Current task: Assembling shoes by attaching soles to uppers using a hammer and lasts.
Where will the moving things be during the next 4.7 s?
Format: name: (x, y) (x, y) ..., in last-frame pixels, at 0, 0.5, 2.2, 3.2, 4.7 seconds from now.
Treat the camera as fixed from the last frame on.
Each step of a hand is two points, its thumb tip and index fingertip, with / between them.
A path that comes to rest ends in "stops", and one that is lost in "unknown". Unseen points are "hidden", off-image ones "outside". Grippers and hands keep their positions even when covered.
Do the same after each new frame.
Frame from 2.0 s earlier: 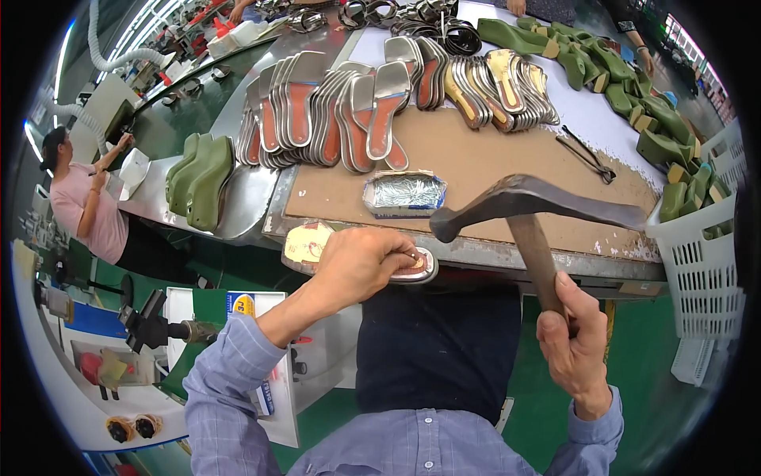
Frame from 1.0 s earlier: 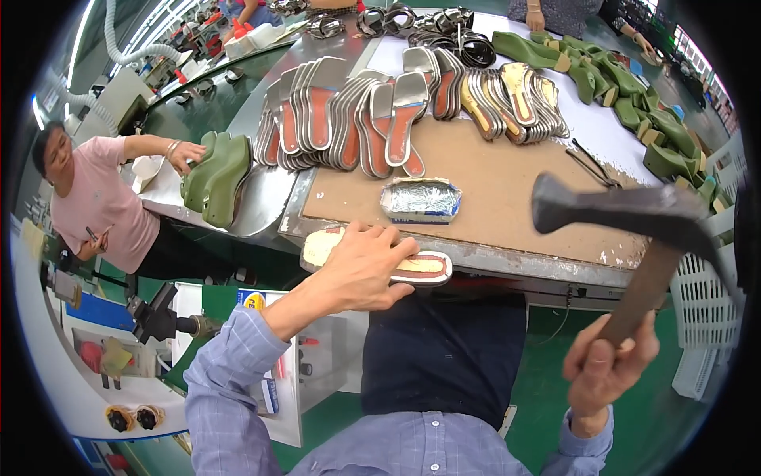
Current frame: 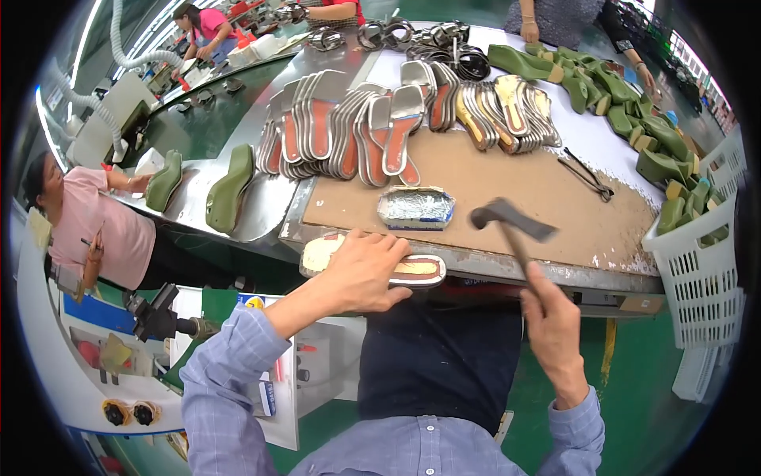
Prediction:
cobbler's hammer with wooden handle: (516, 245) (542, 231) (538, 236) (543, 229) (543, 229)
green shoe last: (416, 288) (236, 208) (195, 175) stops
stack of silver and orange insoles: hidden hidden (236, 100) (383, 136) (383, 136)
silver-edged insole with yellow underside: hidden hidden hidden (314, 50) (568, 110)
left hand: (403, 290)/(406, 251) (229, 223)/(213, 206) (245, 130)/(224, 131) (315, 72)/(323, 81) (555, 106)/(548, 106)
right hand: (522, 296)/(530, 265) (559, 271)/(562, 246) (556, 275)/(557, 251) (572, 111)/(586, 105) (584, 154)/(593, 141)

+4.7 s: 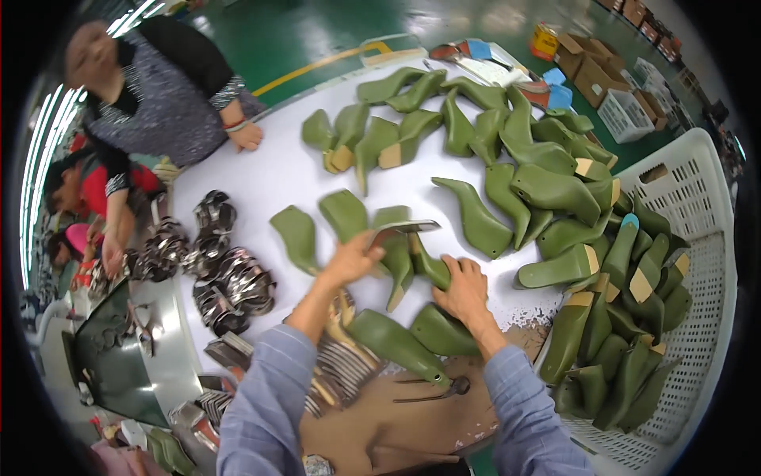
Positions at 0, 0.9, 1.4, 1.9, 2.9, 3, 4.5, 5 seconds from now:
cobbler's hammer with wooden handle: (404, 453) (404, 453) (404, 453) (404, 453) (404, 453) (404, 453) outside outside
green shoe last: (429, 264) (330, 473) outside outside outside outside outside outside
silver-edged insole with yellow underside: (398, 228) (294, 451) outside outside outside outside outside outside
left hand: (376, 249)/(370, 236) outside/(283, 464) outside outside/(286, 469) (309, 444)/(303, 439) (307, 445)/(300, 441) outside outside
right hand: (437, 289)/(446, 256) outside/(357, 466) outside outside outside outside outside outside

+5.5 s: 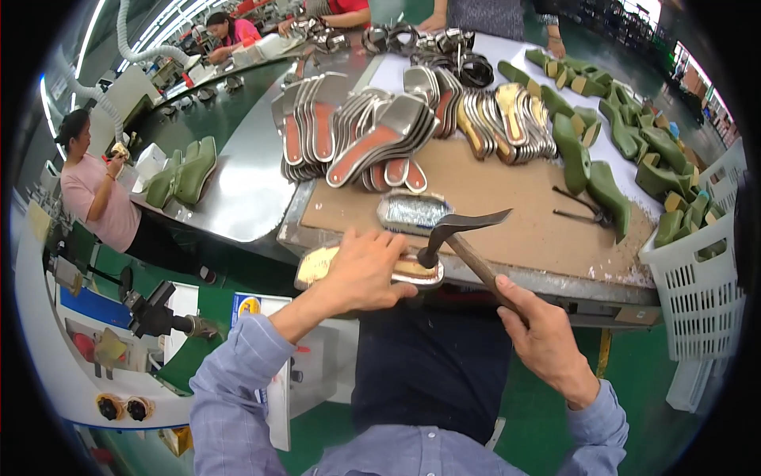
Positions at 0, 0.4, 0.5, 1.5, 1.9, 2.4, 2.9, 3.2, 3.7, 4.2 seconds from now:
cobbler's hammer with wooden handle: (472, 259) (465, 264) (500, 244) (550, 224) (553, 234) stops
green shoe last: (419, 289) (418, 285) (423, 284) (211, 176) stops
green shoe last: (608, 198) (608, 198) (608, 198) (608, 198) (608, 189) (620, 208) (538, 221) (400, 238) (360, 285) (396, 289)
silver-edged insole with yellow underside: hidden hidden hidden hidden hidden (505, 112) (500, 192) (442, 236) (359, 262) (395, 266)
left hand: (412, 290)/(400, 254) (414, 287)/(401, 250) (414, 286)/(403, 248) (258, 148)/(243, 137) (455, 157)/(457, 138) (515, 120)/(492, 97) (512, 233)/(509, 216) (384, 225)/(431, 205) (302, 246)/(295, 226) (437, 202)/(436, 200)
right hand: (501, 314)/(500, 284) (502, 313)/(501, 283) (516, 293)/(519, 265) (557, 273)/(562, 252) (611, 219)/(624, 207) (663, 218)/(654, 212) (552, 159)/(562, 151) (434, 281)/(455, 232) (416, 294)/(415, 259) (423, 296)/(424, 263)

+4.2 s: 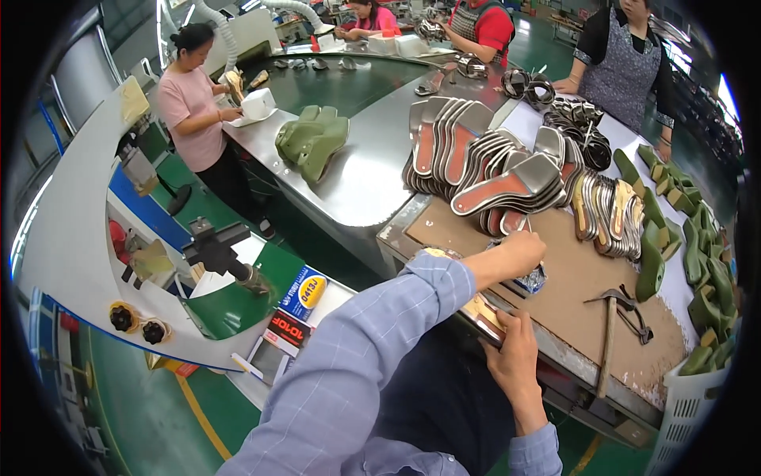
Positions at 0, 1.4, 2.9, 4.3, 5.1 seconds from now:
cobbler's hammer with wooden handle: (610, 331) (593, 339) (700, 390) (606, 317) (608, 321)
green shoe last: (476, 330) (479, 332) (481, 336) (335, 168) (342, 150)
silver-edged insole with yellow underside: (473, 306) (462, 295) (460, 300) hidden hidden
left hand: (525, 261)/(524, 259) (498, 322)/(496, 316) (469, 333)/(484, 305) (334, 181)/(318, 179) (485, 199)/(485, 182)
right hand: (485, 342)/(502, 314) (576, 390)/(594, 364) (638, 444)/(647, 416) (598, 358)/(604, 342) (597, 361)/(603, 347)

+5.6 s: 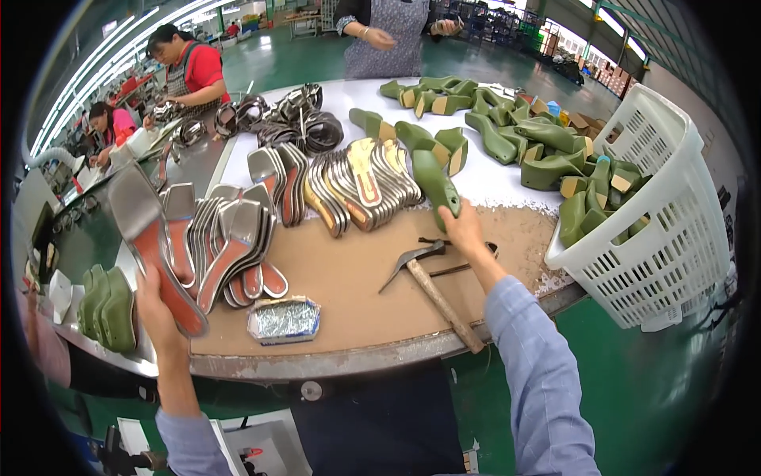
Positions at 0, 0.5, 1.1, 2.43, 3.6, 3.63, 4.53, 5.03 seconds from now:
cobbler's hammer with wooden handle: (434, 294) (434, 294) (434, 294) (434, 294) (434, 294) (434, 294) (371, 349) (371, 350)
green shoe last: (435, 187) (503, 201) stops
green shoe last: (491, 138) (491, 138) (470, 152) (250, 401) (275, 407) (274, 409) (300, 407) (299, 405)
silver-edged insole with yellow underside: (155, 250) (203, 337) (215, 330) (240, 372) (254, 382) stops
left hand: (147, 266)/(164, 264) (205, 353)/(208, 347) (208, 345)/(210, 333) (191, 385)/(185, 363) (271, 370)/(271, 359) (275, 370)/(274, 361) (300, 380)/(295, 377) (298, 376)/(291, 370)
right hand: (444, 208)/(461, 197) (488, 164)/(498, 151) (500, 163)/(496, 164) (303, 398)/(283, 374) (307, 405)/(290, 382) (323, 392)/(312, 368) (413, 403)/(398, 379) (421, 405)/(410, 377)

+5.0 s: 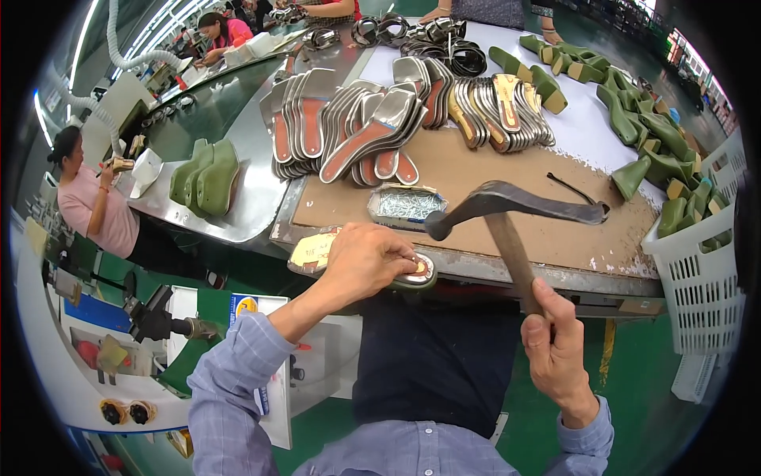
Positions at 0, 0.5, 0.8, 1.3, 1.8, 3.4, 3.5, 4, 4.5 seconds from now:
cobbler's hammer with wooden handle: (509, 245) (521, 251) (502, 269) (469, 249) (495, 238) (530, 233) (530, 233) (550, 245) hidden
green shoe last: (631, 177) (631, 177) (631, 177) (631, 177) (631, 177) (631, 177) (631, 177) (632, 181) (511, 263)
green shoe last: (410, 286) (412, 285) (413, 285) (411, 286) (411, 285) (247, 175) stops
silver-edged insole with yellow underside: (507, 101) (507, 101) (507, 101) (507, 101) (507, 101) (498, 93) (495, 93) (482, 69) (479, 195)
left hand: (411, 263)/(406, 256) (396, 280)/(397, 240) (394, 286)/(392, 247) (399, 285)/(392, 247) (397, 284)/(389, 246) (504, 131)/(486, 108) (508, 124)/(486, 100) (499, 89)/(496, 82) (474, 231)/(492, 229)
right hand: (528, 320)/(533, 284) (525, 330)/(530, 293) (517, 330)/(530, 294) (508, 316)/(510, 279) (514, 310)/(519, 269) (546, 280)/(555, 254) (545, 278)/(556, 251) (624, 186)/(621, 190) (519, 180)/(529, 157)

